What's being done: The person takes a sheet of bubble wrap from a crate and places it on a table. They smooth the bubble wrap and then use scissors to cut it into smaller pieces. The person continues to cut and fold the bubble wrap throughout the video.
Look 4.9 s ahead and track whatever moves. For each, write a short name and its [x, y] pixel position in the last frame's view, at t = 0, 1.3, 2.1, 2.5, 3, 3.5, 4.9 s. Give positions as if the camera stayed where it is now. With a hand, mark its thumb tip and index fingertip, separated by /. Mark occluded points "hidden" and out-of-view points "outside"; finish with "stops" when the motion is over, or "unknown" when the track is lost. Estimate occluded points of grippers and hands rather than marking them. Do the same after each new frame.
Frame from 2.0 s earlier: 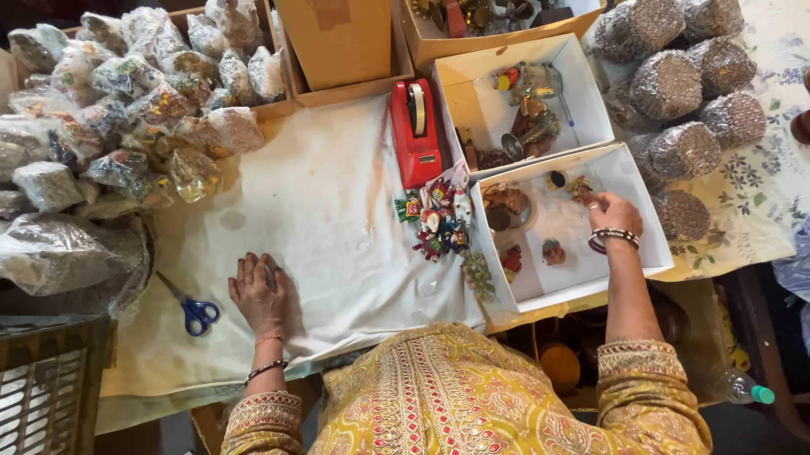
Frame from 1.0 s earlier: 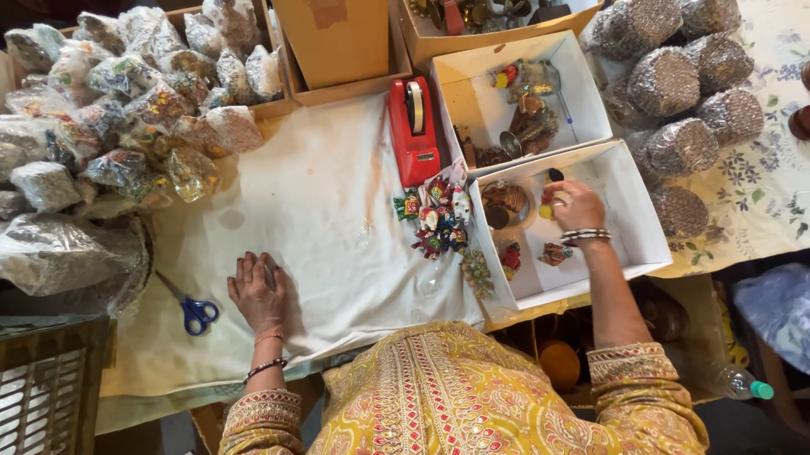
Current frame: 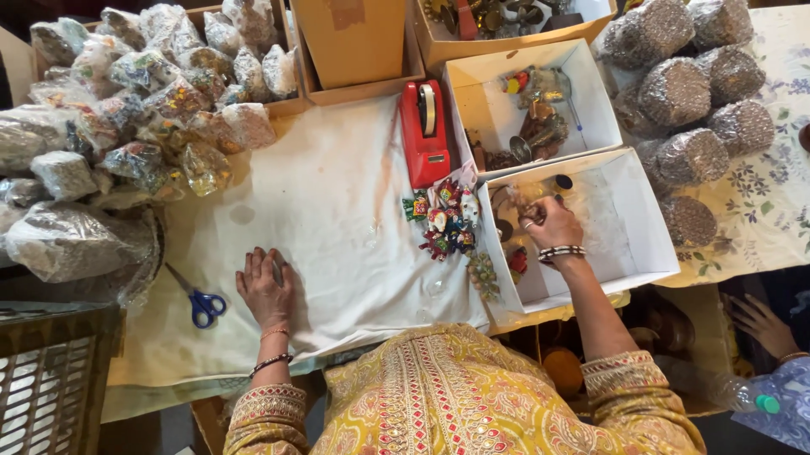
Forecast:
clear bubble wrap sheet: hidden hidden hidden hidden hidden outside [64, 371]
brown figurine: [516, 202] [412, 217] stops
left hand: [284, 265]/[273, 251] [278, 270]/[264, 255] [333, 326]/[328, 300] outside/[63, 407] outside outside outside
right hand: [523, 222]/[537, 208] [398, 294]/[399, 292] [370, 300]/[385, 299] [360, 291]/[378, 293] [357, 280]/[375, 282] [358, 272]/[374, 275] [177, 356]/[163, 358]

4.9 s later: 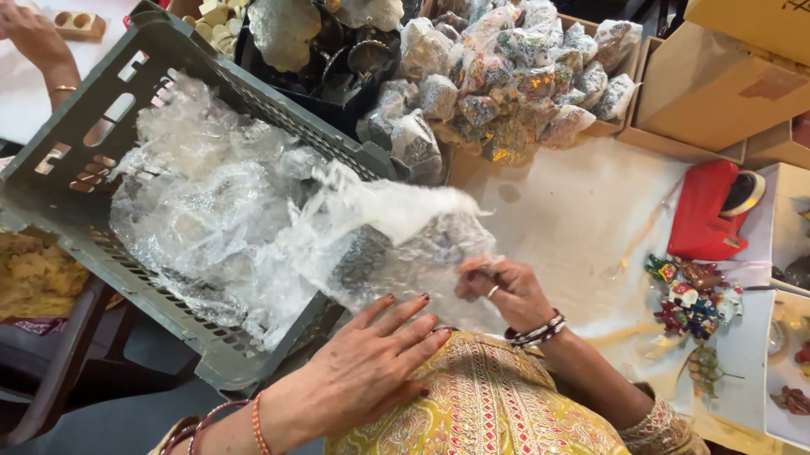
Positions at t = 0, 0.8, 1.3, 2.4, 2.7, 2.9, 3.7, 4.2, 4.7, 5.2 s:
clear bubble wrap sheet: [399, 240] [526, 266] [513, 279] [524, 283] [532, 293] [531, 300] [531, 276] [534, 283] [517, 280] [502, 283]
left hand: [426, 391]/[442, 332] [493, 265]/[488, 239] [490, 261]/[488, 254] [464, 235]/[463, 231] [492, 255]/[497, 241] [538, 274]/[534, 269] [493, 218]/[498, 225] [487, 234]/[490, 226] [466, 233]/[465, 229] [443, 245]/[451, 229]
right hand: [475, 278]/[463, 273] [560, 308]/[569, 294] [531, 291]/[531, 277] [600, 259]/[598, 258] [587, 272]/[580, 259] [584, 270]/[574, 256] [594, 277]/[585, 269] [611, 261]/[617, 257] [560, 282]/[559, 276] [535, 312]/[540, 272]

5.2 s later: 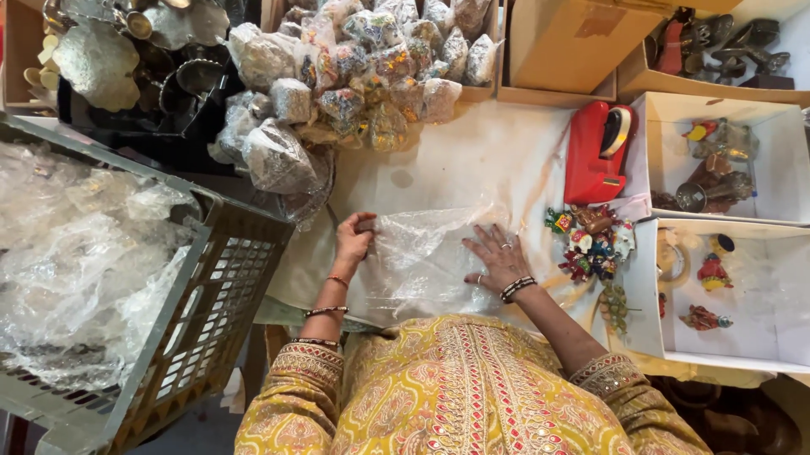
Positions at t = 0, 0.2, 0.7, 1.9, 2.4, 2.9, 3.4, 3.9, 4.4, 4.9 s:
clear bubble wrap sheet: [433, 259] [434, 258] [434, 258] [440, 242] [441, 235] [441, 230] [437, 229] [437, 238] stops
small crumpled plastic scrap: hidden hidden hidden hidden hidden hidden hidden [394, 277] [407, 289] [392, 273]
left hand: [370, 234]/[375, 216] [338, 219]/[341, 206] [285, 212]/[290, 193] [392, 197]/[384, 168] [447, 288]/[446, 244] [452, 265]/[455, 237] [417, 280]/[408, 244] [410, 288]/[405, 274] [421, 320]/[424, 279] [391, 283]/[397, 277]
right hand: [467, 281]/[465, 240] [467, 280]/[465, 239] [467, 281]/[466, 240] [468, 280]/[468, 239] [483, 265]/[481, 227] [456, 248]/[457, 224] [455, 270]/[465, 232] stops

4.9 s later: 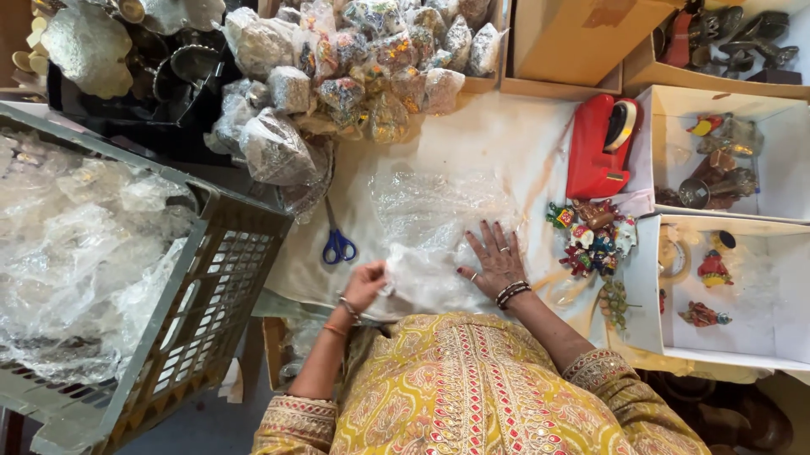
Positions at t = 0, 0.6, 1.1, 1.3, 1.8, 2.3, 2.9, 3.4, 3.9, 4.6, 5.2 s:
clear bubble wrap sheet: [443, 238] [443, 233] [443, 233] [443, 233] [447, 227] [440, 227] [440, 227] [434, 229] [437, 226] [456, 226] [448, 220]
small crumpled plastic scrap: [392, 268] [258, 239] hidden hidden hidden hidden hidden hidden hidden hidden hidden
left hand: [392, 278]/[397, 272] [255, 235]/[248, 219] [93, 262]/[58, 212] [176, 221]/[169, 204] [455, 281]/[463, 247] [435, 247]/[433, 213] [445, 275]/[441, 230] [378, 216]/[366, 190] [456, 256]/[455, 220] [457, 261]/[456, 225] [452, 255]/[456, 224]
right hand: [460, 270]/[468, 231] [460, 269]/[468, 231] [460, 269]/[470, 231] [461, 269]/[470, 230] [466, 268]/[469, 230] [460, 265]/[467, 229] [445, 263]/[447, 224] [454, 256]/[461, 220] [459, 246]/[463, 218] [472, 197]/[476, 168] [453, 266]/[463, 226]

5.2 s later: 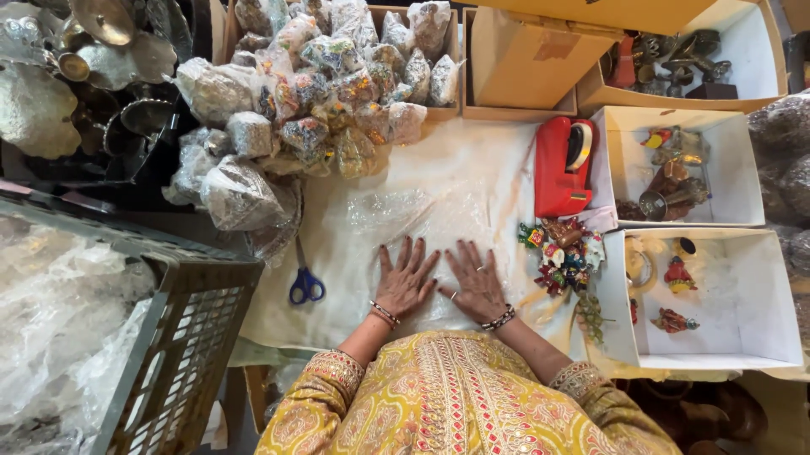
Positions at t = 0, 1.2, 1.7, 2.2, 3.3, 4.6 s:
clear bubble wrap sheet: [428, 246] [425, 267] [417, 268] [420, 254] [429, 241] [423, 249]
left hand: [435, 281]/[436, 250] [371, 308]/[377, 304] [377, 310]/[390, 297] [370, 295]/[373, 285] [368, 261]/[374, 264] [366, 267]/[366, 249]
right hand: [437, 292]/[443, 251] [495, 295]/[490, 285] [452, 280]/[440, 266] [479, 234]/[478, 226] [505, 226]/[500, 233] [490, 248]/[492, 231]

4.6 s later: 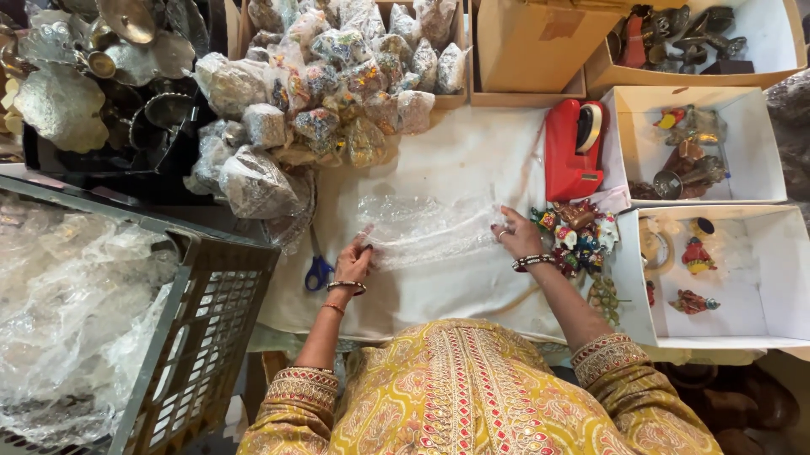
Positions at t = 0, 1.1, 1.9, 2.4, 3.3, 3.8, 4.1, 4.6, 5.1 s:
clear bubble wrap sheet: [428, 230] [426, 240] [431, 228] [424, 224] [432, 254] [427, 243] [431, 236] [435, 230] [439, 232]
left hand: [372, 248]/[372, 231] [378, 235]/[377, 233] [440, 256]/[443, 226] [381, 237]/[350, 215] [383, 261]/[375, 239] [371, 236]/[368, 234] [380, 236]/[359, 216] [431, 241]/[432, 210] [415, 236]/[411, 206]
right hand: [494, 227]/[496, 210] [483, 227]/[487, 219] [450, 260]/[461, 219] [451, 259]/[461, 219] [477, 232]/[475, 222] [477, 232]/[480, 215] [484, 216]/[488, 204] [441, 236]/[445, 202] [466, 235]/[473, 202]

